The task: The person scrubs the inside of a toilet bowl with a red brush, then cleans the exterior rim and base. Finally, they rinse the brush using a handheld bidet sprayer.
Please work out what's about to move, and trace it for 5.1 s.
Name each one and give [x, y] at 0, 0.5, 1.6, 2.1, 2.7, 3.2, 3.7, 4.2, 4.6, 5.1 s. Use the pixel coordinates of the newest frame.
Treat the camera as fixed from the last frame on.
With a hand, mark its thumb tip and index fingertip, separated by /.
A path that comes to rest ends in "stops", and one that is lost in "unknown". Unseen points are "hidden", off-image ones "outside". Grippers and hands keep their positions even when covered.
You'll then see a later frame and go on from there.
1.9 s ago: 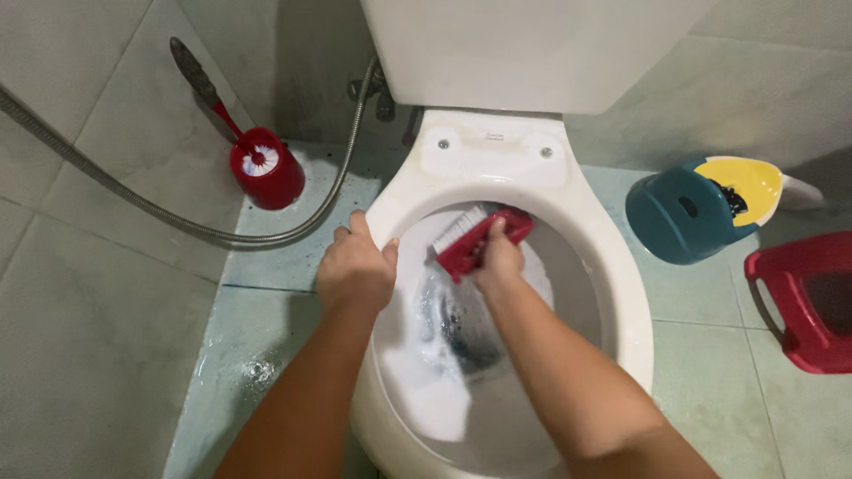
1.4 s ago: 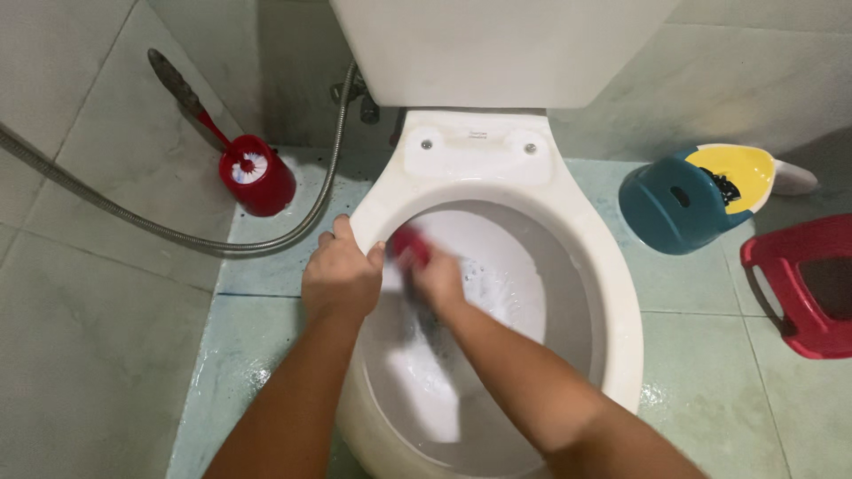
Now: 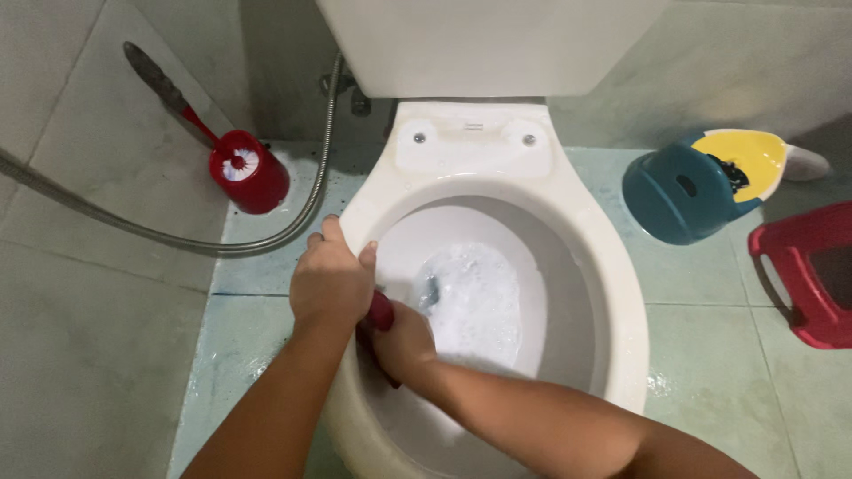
red hand scrub brush: [381, 323] [384, 301] [397, 379] [421, 372] [427, 416] [479, 426] [499, 386] [496, 376] [614, 276] [623, 232]
left hand: [373, 248]/[331, 224] [371, 251]/[327, 227] [368, 248]/[328, 233] [368, 244]/[329, 227] [364, 242]/[325, 225] [365, 240]/[324, 216] [362, 239]/[322, 216] [364, 238]/[326, 217] [375, 229]/[337, 216] [377, 227]/[338, 217]
right hand: [367, 306]/[375, 305] [381, 295]/[383, 299] [386, 383]/[399, 376] [410, 374]/[423, 366] [392, 403]/[414, 401] [458, 446]/[460, 416] [494, 390]/[499, 364] [481, 387]/[488, 360] [566, 291]/[585, 278] [611, 237]/[626, 227]

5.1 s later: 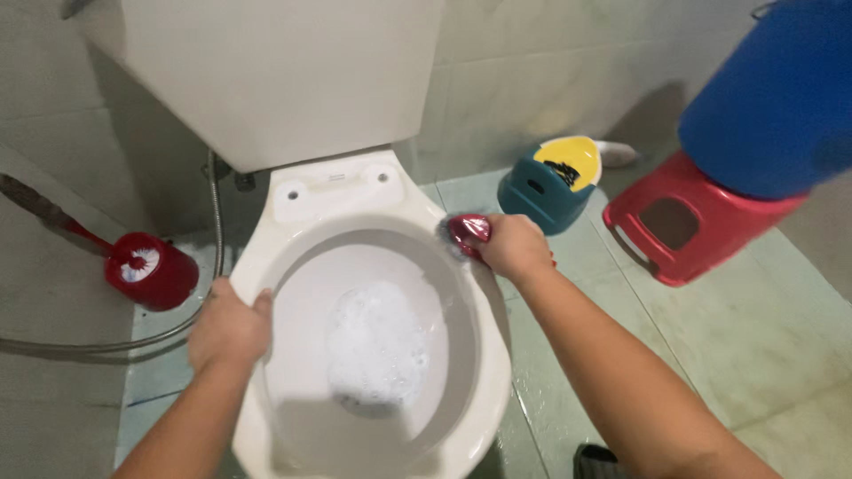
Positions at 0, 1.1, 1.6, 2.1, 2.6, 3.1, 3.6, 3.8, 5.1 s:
red hand scrub brush: [479, 238] [438, 227] [419, 213] [408, 261] [433, 291] [428, 307] [472, 365] [472, 245] [375, 217]
left hand: [265, 292]/[225, 293] [436, 209]/[407, 190] [441, 210]/[415, 190] stops
right hand: [470, 244]/[482, 233] [434, 214]/[427, 220] [415, 203]/[414, 211] [403, 246]/[395, 250] [427, 283]/[427, 281] [436, 302]/[429, 301] [453, 344]/[443, 330] [473, 254]/[475, 238] [372, 219]/[378, 211]

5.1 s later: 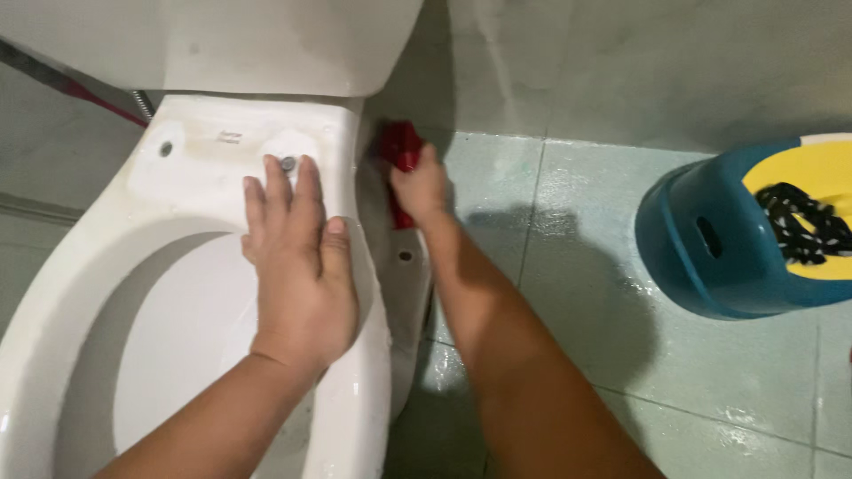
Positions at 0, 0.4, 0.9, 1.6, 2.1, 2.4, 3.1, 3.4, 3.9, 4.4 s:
red hand scrub brush: [401, 168] [423, 345] [419, 330] [420, 408] [425, 379] [434, 351] [422, 360] [395, 412] [404, 319] [380, 281]
left hand: [339, 221]/[307, 161] [330, 220]/[298, 158] [333, 218]/[300, 156] [338, 222]/[306, 165] [343, 216]/[312, 162] [341, 218]/[309, 165] [330, 219]/[300, 164] [323, 214]/[291, 159] [308, 289]/[302, 222] [292, 316]/[289, 246]
right hand: [389, 171]/[415, 158] [422, 326]/[445, 310] [441, 305]/[420, 313] [416, 394]/[448, 371] [437, 365]/[437, 367] [426, 346]/[451, 336] [411, 339]/[435, 328] [389, 382]/[394, 365] [379, 333]/[412, 274] [351, 291]/[392, 241]

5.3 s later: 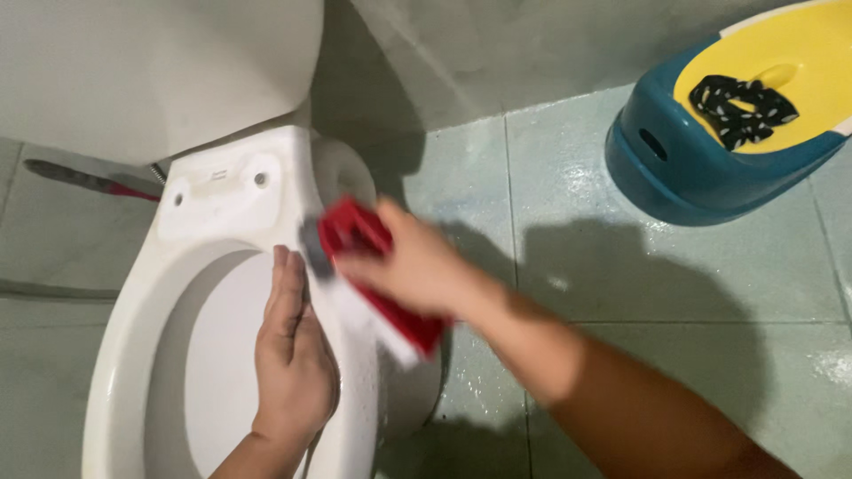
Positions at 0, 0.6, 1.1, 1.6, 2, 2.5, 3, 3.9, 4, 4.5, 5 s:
red hand scrub brush: [373, 275] [407, 407] [398, 332] [393, 306] [417, 330] [393, 331] [396, 390] outside outside outside [400, 411]
left hand: [303, 313]/[298, 255] [293, 308]/[289, 251] [299, 306]/[297, 248] [308, 307]/[305, 249] [300, 311]/[297, 256] [297, 318]/[293, 261] [271, 327]/[267, 265] outside outside outside/[217, 462] outside/[214, 463]
right hand: [332, 258]/[360, 215] [397, 387]/[409, 341] [396, 312]/[403, 297] [393, 293]/[397, 286] [442, 326]/[424, 338] [387, 313]/[396, 304] [385, 353]/[392, 318] outside/[328, 470] outside outside/[361, 463] [400, 397]/[423, 395]

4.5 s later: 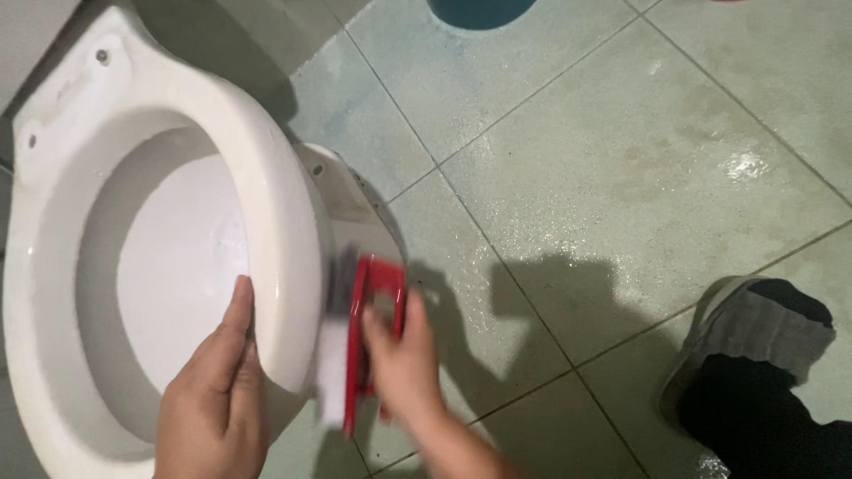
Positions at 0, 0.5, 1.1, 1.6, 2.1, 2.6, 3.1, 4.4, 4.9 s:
red hand scrub brush: [367, 339] [396, 278] [413, 230] [412, 384] [348, 406] [367, 305] [363, 214] [360, 300] [309, 449]
left hand: [247, 348]/[243, 284] [241, 357]/[241, 289] [239, 349]/[237, 283] [250, 344]/[243, 279] [251, 333]/[238, 274] [288, 310]/[250, 232] [286, 277]/[244, 203] [270, 271]/[216, 197] [261, 264]/[192, 186]
right hand: [365, 299]/[376, 279] [390, 265]/[409, 258] [412, 236]/[420, 224] [405, 367]/[408, 343] [333, 378]/[355, 336] [354, 286]/[370, 253] [352, 208]/[366, 191] [352, 274]/[365, 266] [322, 395]/[344, 361]

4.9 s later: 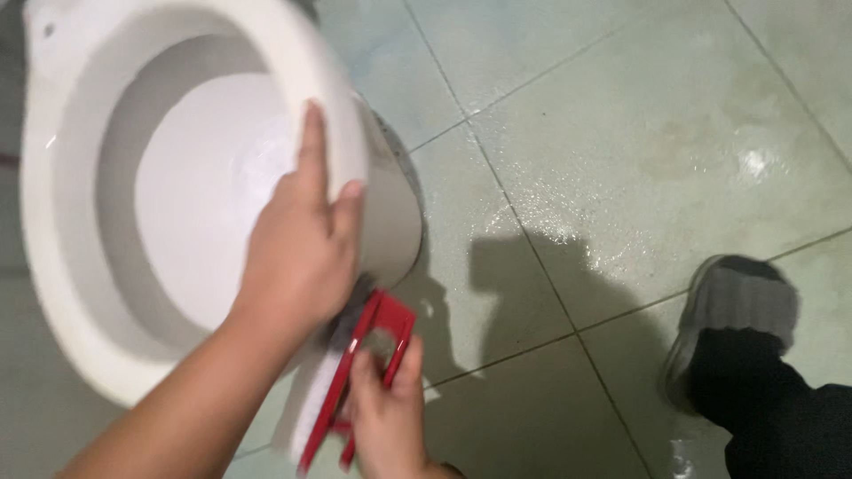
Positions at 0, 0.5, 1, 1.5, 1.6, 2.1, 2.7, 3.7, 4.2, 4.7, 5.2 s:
red hand scrub brush: [354, 378] [343, 386] outside [117, 385] [175, 362] [169, 310] [200, 304] [251, 352] [181, 359] outside outside
left hand: [355, 190]/[300, 105] [301, 185]/[260, 111] outside [82, 412]/[132, 387] [140, 385]/[179, 354] [146, 316]/[183, 299] [187, 326]/[206, 299] [238, 347]/[255, 346] [157, 356]/[175, 354] outside outside
right hand: [371, 330]/[389, 304] [329, 398]/[356, 349] outside outside outside outside outside outside outside outside outside

